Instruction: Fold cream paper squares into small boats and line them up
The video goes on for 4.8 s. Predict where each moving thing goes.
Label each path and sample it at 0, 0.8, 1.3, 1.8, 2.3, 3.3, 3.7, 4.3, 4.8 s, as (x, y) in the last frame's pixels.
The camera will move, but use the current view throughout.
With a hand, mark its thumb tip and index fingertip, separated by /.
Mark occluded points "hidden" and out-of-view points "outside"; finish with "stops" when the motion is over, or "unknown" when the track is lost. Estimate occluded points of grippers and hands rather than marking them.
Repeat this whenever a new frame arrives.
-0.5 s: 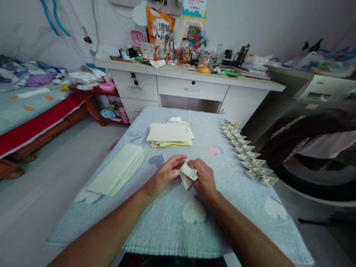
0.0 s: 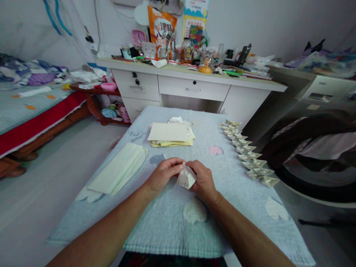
left hand: (184, 167)/(186, 165) (185, 168)/(186, 165) (181, 164)/(182, 163) (180, 161)/(180, 165) (183, 164)/(183, 168) (183, 170)/(184, 165) (181, 171)/(186, 166) (179, 172)/(185, 164) (178, 178)/(187, 166)
right hand: (185, 175)/(184, 167) (184, 175)/(187, 171) (186, 173)/(186, 168) (185, 175)/(187, 171) (186, 175)/(187, 170) (190, 169)/(188, 168) (192, 171)/(186, 165) (190, 171)/(186, 164) (199, 162)/(194, 158)

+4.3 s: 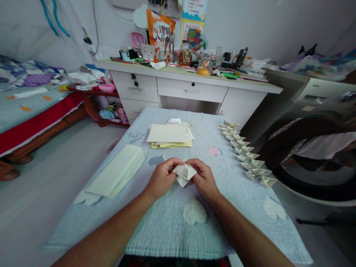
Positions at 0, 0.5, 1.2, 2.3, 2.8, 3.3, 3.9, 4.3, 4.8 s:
folded cream paper: (185, 174) (187, 173) (187, 176) (184, 173) (184, 174) (183, 175) (183, 169) (182, 164) (182, 162)
left hand: (178, 173)/(184, 165) (177, 179)/(186, 167) (187, 175)/(187, 172) (185, 172)/(184, 173) (185, 171)/(183, 172) (184, 168)/(182, 171) (184, 169)/(180, 169) (184, 168)/(181, 163) (183, 168)/(182, 163)
right hand: (189, 172)/(186, 166) (198, 163)/(193, 159) (192, 166)/(192, 165) (189, 167)/(190, 170) (190, 166)/(191, 170) (190, 165)/(191, 171) (191, 165)/(190, 167) (186, 169)/(187, 166) (186, 172)/(183, 166)

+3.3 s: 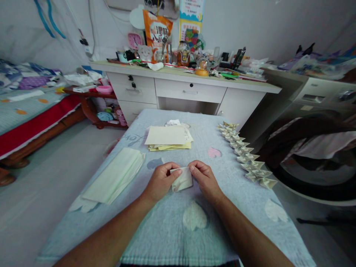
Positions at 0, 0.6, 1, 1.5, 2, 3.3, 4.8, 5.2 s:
folded cream paper: (182, 178) (182, 173) (181, 167) (181, 165) (182, 165) (184, 167) (187, 171) (187, 172)
left hand: (183, 171)/(182, 174) (183, 172)/(179, 173) (183, 171)/(180, 165) (182, 172)/(182, 166) (184, 172)/(182, 165) (183, 176)/(183, 169) stops
right hand: (189, 168)/(190, 174) (190, 168)/(189, 170) (185, 173)/(187, 169) (185, 175)/(182, 170) (188, 175)/(185, 174) (184, 180)/(181, 180) (186, 173)/(188, 171) (186, 175)/(188, 174)

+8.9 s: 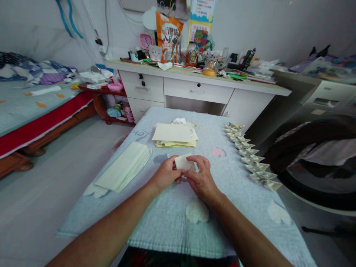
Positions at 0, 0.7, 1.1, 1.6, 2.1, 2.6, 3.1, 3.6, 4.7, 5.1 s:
folded cream paper: (184, 163) (183, 161) (184, 160) (184, 160) (185, 160) (184, 158) (184, 158) (186, 166) (187, 177) (188, 177)
left hand: (187, 171)/(185, 163) (184, 166)/(183, 162) (185, 166)/(186, 159) (185, 168)/(185, 162) (186, 168)/(184, 160) (183, 164)/(184, 158) (185, 165)/(184, 157) (184, 164)/(182, 163) (184, 177)/(190, 179) (188, 178)/(187, 179)
right hand: (188, 174)/(182, 175) (185, 172)/(188, 178) (187, 171)/(191, 177) (186, 173)/(191, 180) (186, 173)/(190, 181) (188, 176)/(184, 172) (196, 165)/(197, 165) (191, 168)/(194, 172) (193, 174)/(186, 165) (193, 174)/(185, 165)

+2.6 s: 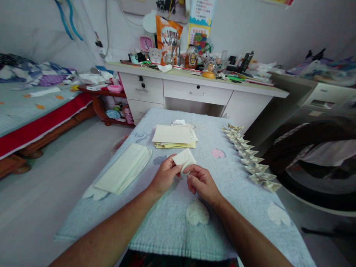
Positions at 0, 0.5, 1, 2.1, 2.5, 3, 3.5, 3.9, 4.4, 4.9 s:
folded cream paper: (184, 159) (184, 160) (186, 167) (187, 178) (188, 179) (188, 178) (189, 178) (189, 178) (189, 176) (185, 172)
left hand: (183, 166)/(184, 160) (185, 167)/(184, 158) (184, 166)/(182, 164) (184, 179)/(190, 181) (188, 180)/(187, 181) (186, 181)/(192, 171) (187, 181)/(191, 173) (185, 181)/(190, 174) stops
right hand: (188, 178)/(184, 174) (196, 167)/(197, 167) (191, 170)/(194, 174) (193, 175)/(186, 167) (193, 176)/(185, 167) (196, 176)/(193, 171) (194, 178)/(189, 171) (194, 189)/(191, 172) (199, 191)/(196, 178) (188, 185)/(186, 168)

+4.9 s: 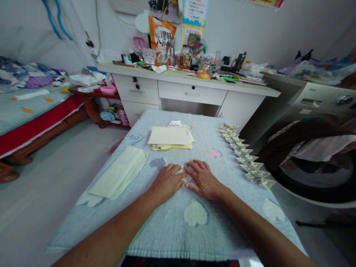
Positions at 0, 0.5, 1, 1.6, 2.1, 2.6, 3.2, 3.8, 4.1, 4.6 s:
folded cream paper: (182, 173) (179, 175) (182, 174) (182, 177) (183, 178) (185, 176) (185, 177) (186, 181) stops
left hand: (182, 182)/(187, 177) (180, 181)/(176, 171) (182, 181)/(176, 178) (180, 181)/(183, 176) (181, 180)/(185, 178) (180, 180)/(185, 178) (182, 179)/(185, 180) (180, 181)/(181, 182) (182, 183)/(181, 185) (180, 183)/(181, 182)
right hand: (185, 186)/(183, 169) (182, 189)/(179, 170) (184, 181)/(182, 166) (191, 176)/(189, 164) (189, 180)/(189, 164) (192, 187)/(188, 180) (190, 179)/(187, 179) (190, 183)/(188, 184) (188, 185)/(188, 186) (196, 183)/(192, 182)

